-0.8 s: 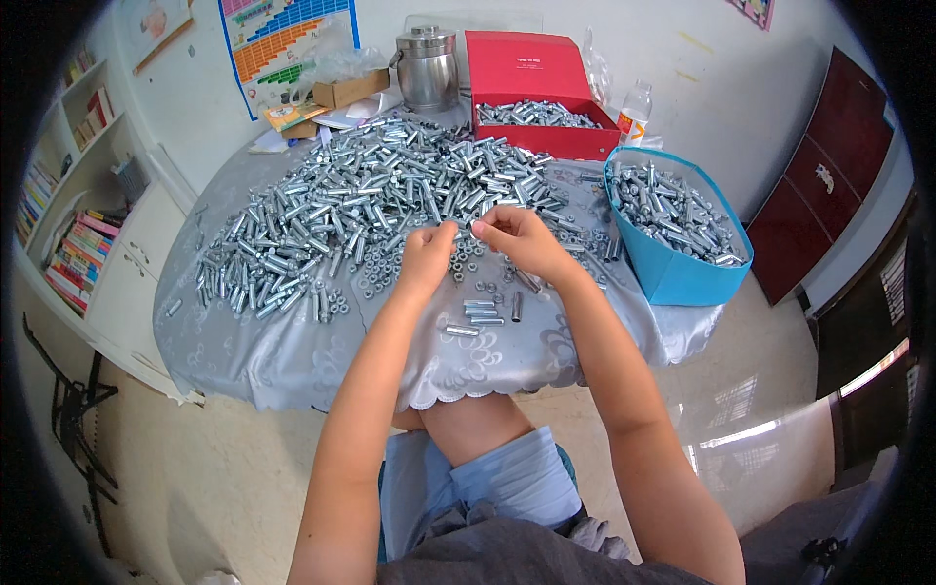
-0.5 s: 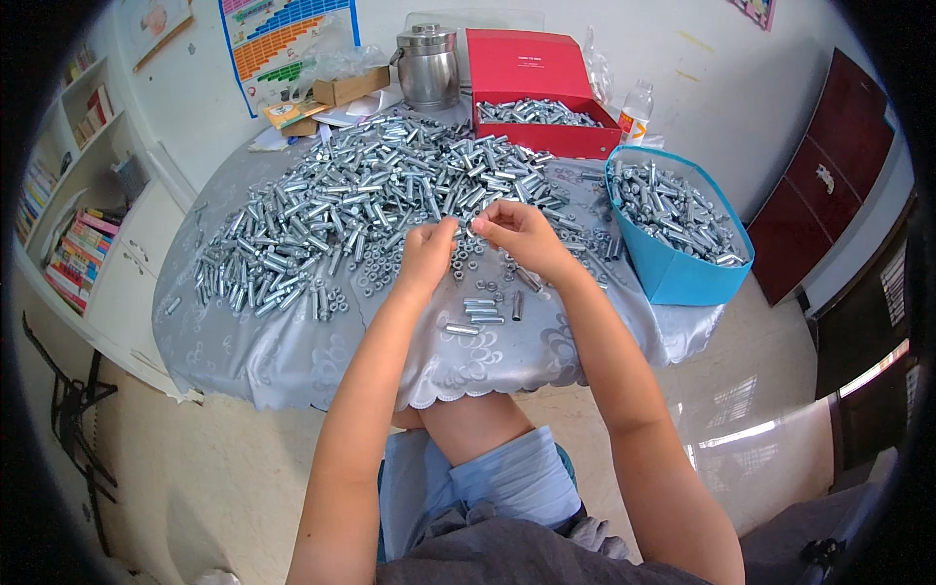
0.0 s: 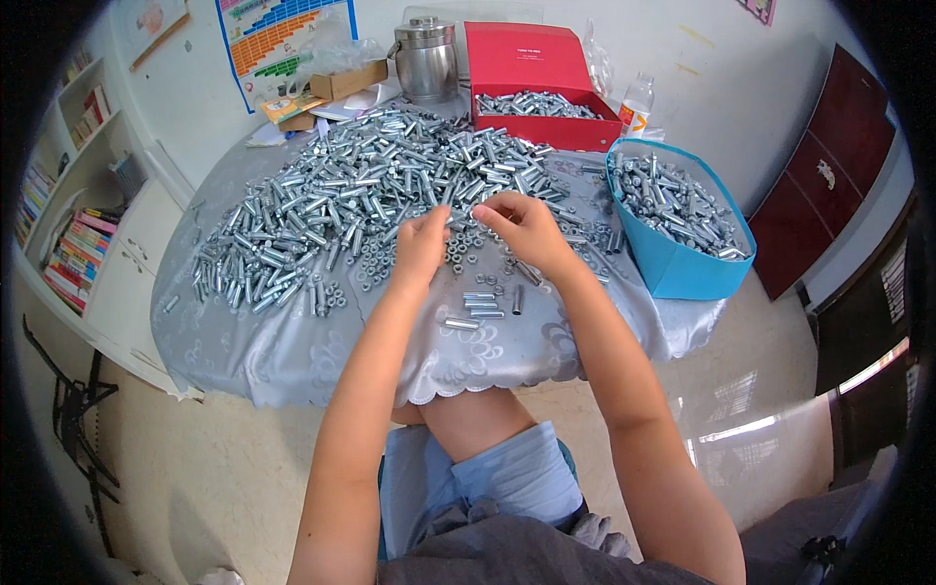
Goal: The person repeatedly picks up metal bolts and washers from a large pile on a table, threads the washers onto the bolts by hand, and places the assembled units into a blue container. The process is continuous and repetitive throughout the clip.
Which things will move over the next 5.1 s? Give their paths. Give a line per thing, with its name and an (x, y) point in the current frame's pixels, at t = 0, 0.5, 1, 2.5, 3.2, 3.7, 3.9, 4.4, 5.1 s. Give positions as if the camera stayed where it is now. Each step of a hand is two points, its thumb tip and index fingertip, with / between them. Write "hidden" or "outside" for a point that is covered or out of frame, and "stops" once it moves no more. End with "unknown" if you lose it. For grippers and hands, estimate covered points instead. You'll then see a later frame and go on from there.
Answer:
silver metal bolt with sleeve: (455, 215) (416, 210) (409, 209) (434, 209) (451, 212) (462, 215) (463, 214) (460, 212) (446, 209)
small metal washer: hidden hidden hidden (490, 217) (477, 208) (473, 211) (472, 210) (464, 209) hidden
left hand: (446, 206)/(441, 231) (410, 198)/(413, 223) (398, 195)/(408, 218) (427, 200)/(439, 221) (442, 202)/(445, 237) (456, 204)/(449, 232) (456, 203)/(450, 230) (453, 201)/(444, 232) (444, 199)/(437, 226)
right hand: (478, 217)/(481, 216) (495, 227)/(496, 220) (511, 208)/(513, 196) (496, 227)/(493, 214) (480, 213)/(481, 209) (480, 211)/(477, 212) (481, 210)/(475, 213) (472, 216)/(468, 212) (481, 245)/(482, 230)

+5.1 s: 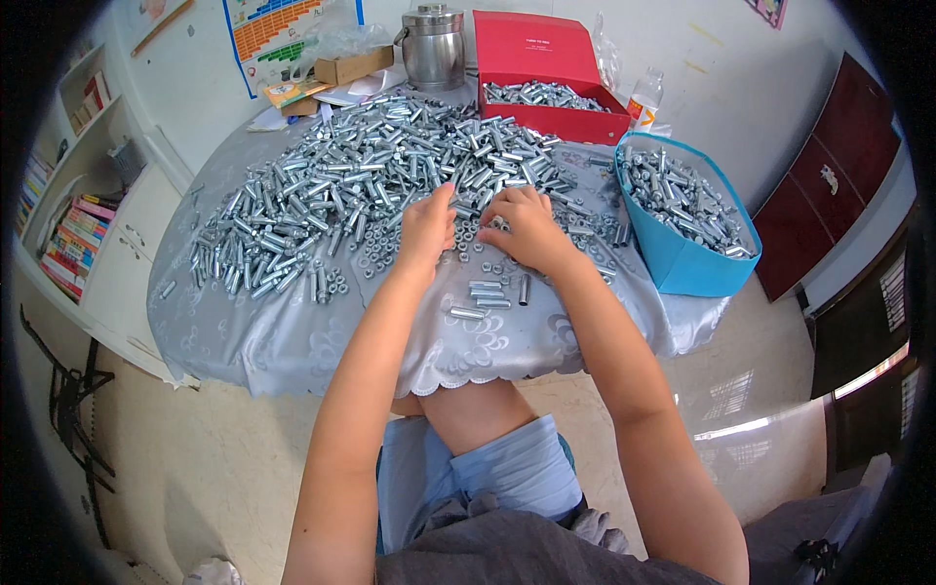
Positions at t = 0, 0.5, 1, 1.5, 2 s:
small metal nut: (480, 231) (476, 198) stops
left hand: (452, 186)/(444, 213) (458, 191)/(448, 220) (458, 192)/(457, 227) stops
right hand: (487, 234)/(488, 219) (480, 206)/(477, 195) (478, 214)/(480, 210) (477, 220)/(477, 203) (482, 212)/(485, 201)

